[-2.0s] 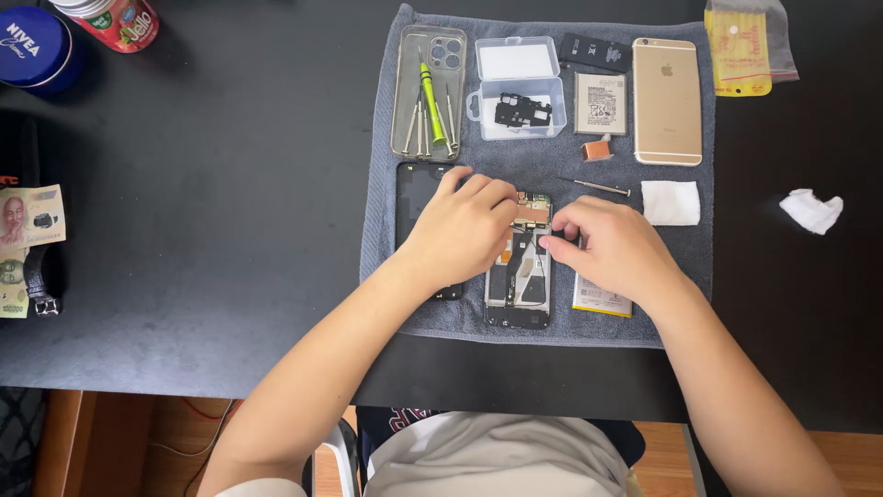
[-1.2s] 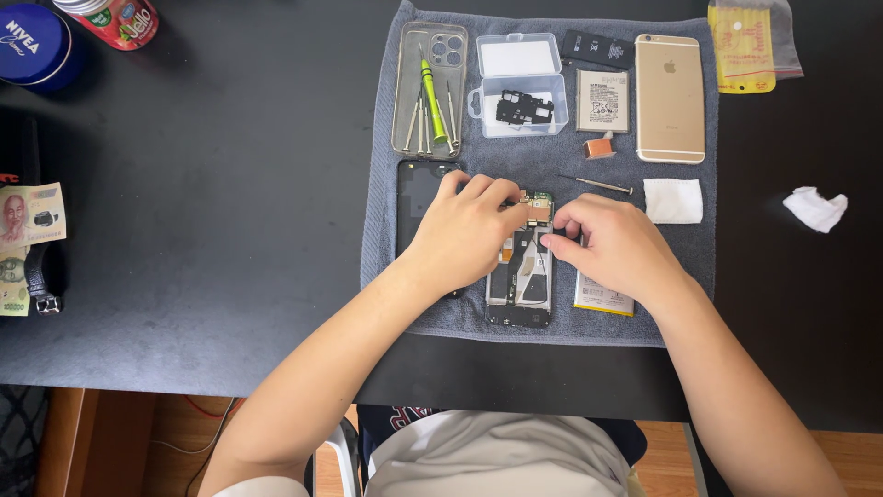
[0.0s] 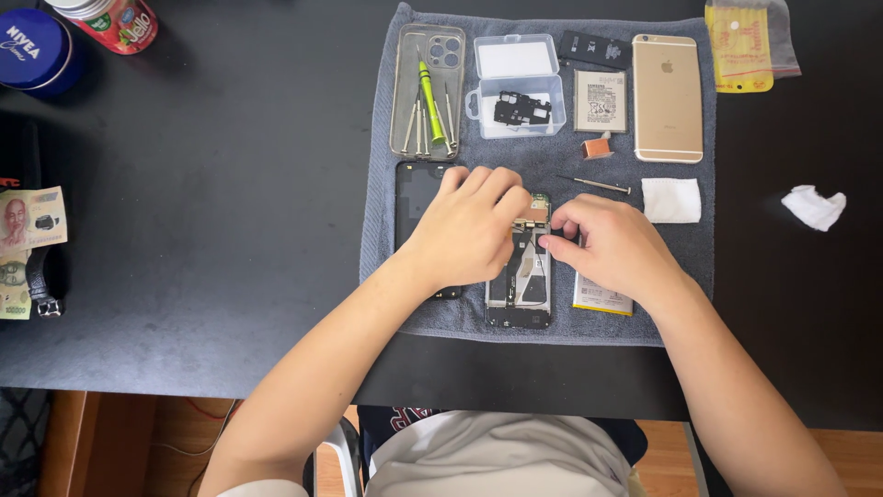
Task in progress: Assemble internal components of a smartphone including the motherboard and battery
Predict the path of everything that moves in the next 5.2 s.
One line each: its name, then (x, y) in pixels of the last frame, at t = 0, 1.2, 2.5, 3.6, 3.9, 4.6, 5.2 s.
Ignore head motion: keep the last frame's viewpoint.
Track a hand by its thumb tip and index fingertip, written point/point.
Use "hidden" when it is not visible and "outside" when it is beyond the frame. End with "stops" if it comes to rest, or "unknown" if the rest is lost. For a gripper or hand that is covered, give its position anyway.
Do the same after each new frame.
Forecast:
left hand: (501, 231)/(514, 217) (518, 228)/(532, 223) (500, 236)/(525, 230) (492, 196)/(485, 203) stops

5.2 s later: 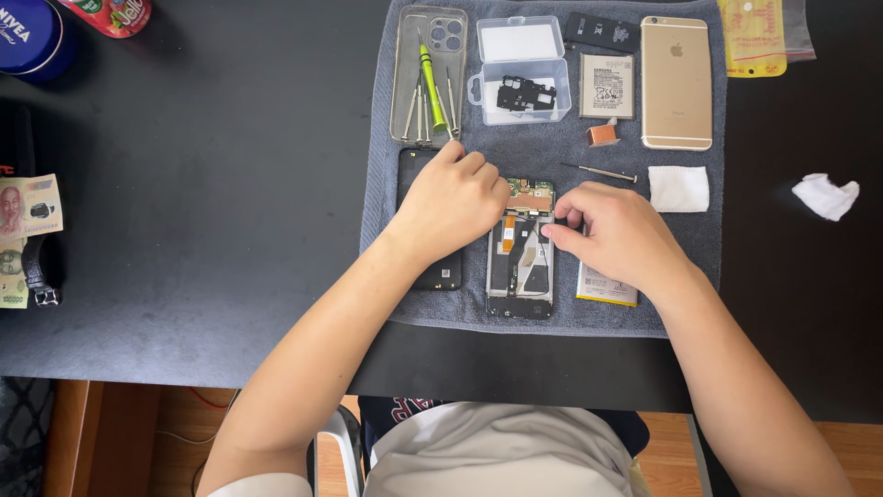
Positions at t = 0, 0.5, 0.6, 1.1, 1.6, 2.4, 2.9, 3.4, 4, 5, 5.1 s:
left hand: (499, 188)/(486, 195) (501, 189)/(486, 196) (502, 188)/(487, 195) (498, 194)/(497, 188) (502, 191)/(498, 190) (476, 159)/(466, 170) (474, 173)/(464, 175) (481, 163)/(469, 165) (503, 199)/(498, 200) (483, 224)/(476, 231) (482, 225)/(475, 232)
right hand: (553, 231)/(558, 218) (553, 231)/(558, 218) (554, 230)/(558, 218) (554, 231)/(558, 219) (554, 233)/(558, 219) (558, 235)/(565, 222) (559, 234)/(564, 222) (557, 234)/(564, 222) (557, 234)/(565, 222) (547, 185)/(548, 187) (545, 186)/(547, 186)

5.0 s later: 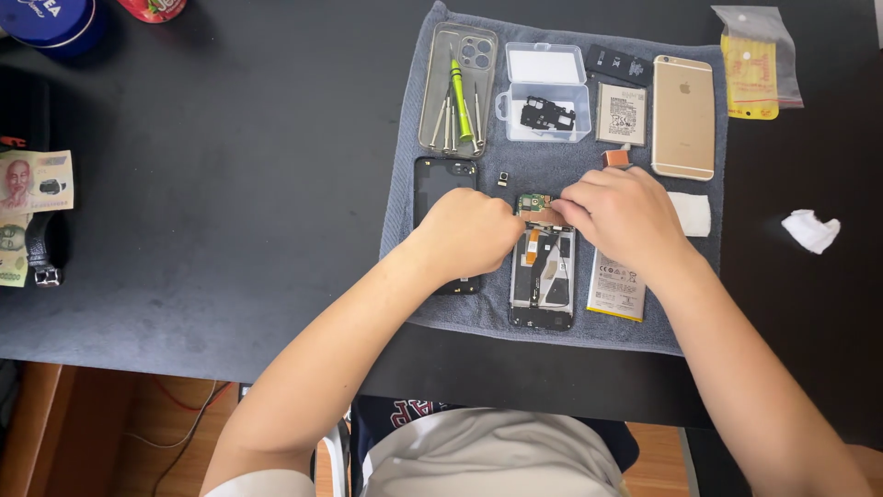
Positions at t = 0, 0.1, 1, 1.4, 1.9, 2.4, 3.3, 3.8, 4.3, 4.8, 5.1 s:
tiny camera module with copper flex: hidden hidden hidden hidden hidden hidden hidden (561, 192) (520, 176) stops
right hand: (564, 201)/(564, 203) (562, 202)/(563, 202) (557, 205)/(567, 206) (564, 204)/(571, 206) (557, 208)/(570, 206) (556, 213)/(572, 207) (561, 210)/(571, 210) (554, 186)/(562, 194) (525, 174)/(531, 179) (531, 178)/(522, 171) (528, 175)/(519, 173)

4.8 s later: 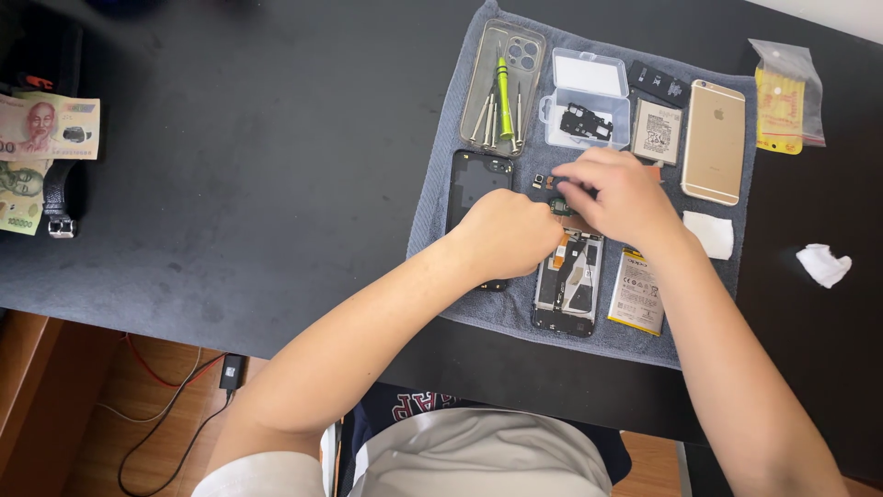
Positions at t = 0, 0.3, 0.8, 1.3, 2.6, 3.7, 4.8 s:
green motherboard with copper foil: (567, 217) (567, 217) (567, 217) (567, 217) (567, 217) (584, 215) (588, 217)
left hand: (531, 241)/(532, 239) (530, 240)/(531, 238) (526, 243)/(528, 241) (537, 243)/(536, 237) (550, 225)/(543, 223) (559, 220)/(577, 205) (557, 227)/(566, 211)
right hand: (562, 184)/(553, 176) (559, 181)/(550, 178) (607, 204)/(598, 196) (623, 255)/(615, 240) (599, 238)/(604, 207) (597, 235)/(606, 202) (600, 234)/(611, 196)

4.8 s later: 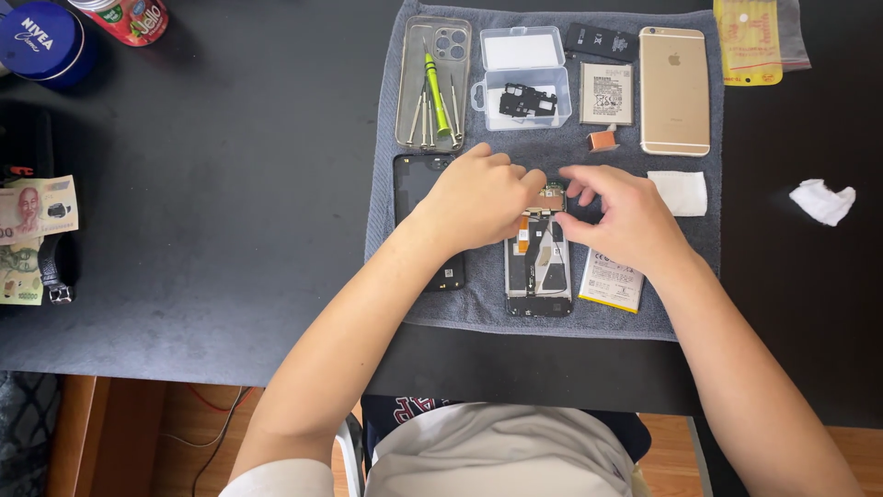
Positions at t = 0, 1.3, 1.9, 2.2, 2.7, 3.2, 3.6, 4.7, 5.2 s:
green motherboard with copper foil: (545, 197) (561, 174) (538, 150) stops
yellow-edged phone battery: (613, 276) (613, 276) (613, 276) (613, 276) (613, 276) (613, 276) (612, 267) (655, 263) (655, 263)
small silver screwdriver: hidden hidden hidden hidden (604, 182) (658, 218) (646, 274) (628, 179) (627, 202)
left hand: (514, 213)/(519, 196) (513, 214)/(526, 161) (454, 182)/(453, 180) (460, 183)/(459, 181) (452, 179)/(449, 188) (512, 269)/(568, 234) (510, 292)/(577, 248) (535, 285)/(513, 226) (493, 291)/(488, 224)
right hand: (558, 214)/(562, 173) (589, 183)/(582, 177) (575, 155)/(566, 157) (572, 163)/(565, 163) (610, 187)/(612, 191) (672, 221)/(666, 228) (609, 314)/(625, 231) (635, 183)/(617, 183) (632, 207)/(626, 194)

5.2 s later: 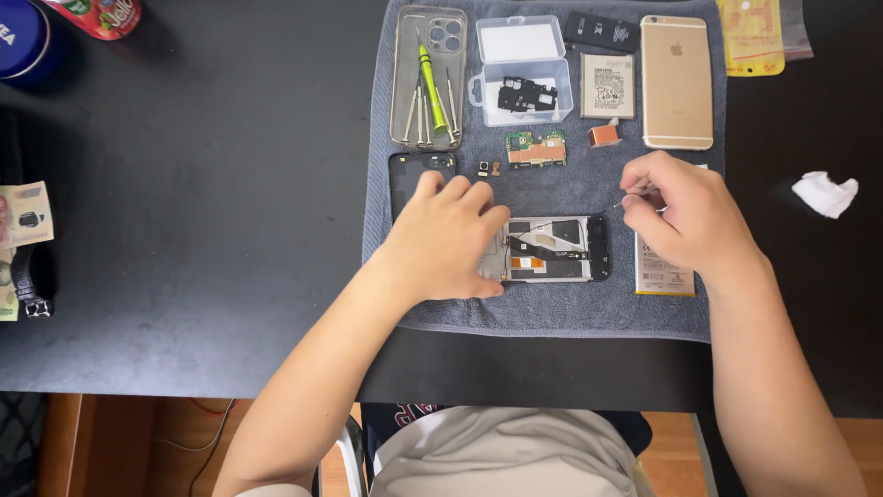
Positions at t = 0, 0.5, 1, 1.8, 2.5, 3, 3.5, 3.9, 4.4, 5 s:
small silver screwdriver: (632, 197) (628, 202) (626, 201) (617, 203) (616, 205) stops
right hand: (637, 203)/(631, 190) (634, 204)/(623, 193) (635, 201)/(622, 192) (613, 195)/(599, 184) (622, 212)/(592, 195) (625, 211)/(594, 193) (624, 209)/(591, 188) (620, 195)/(599, 187) (621, 191)/(602, 187) (623, 190)/(608, 186)

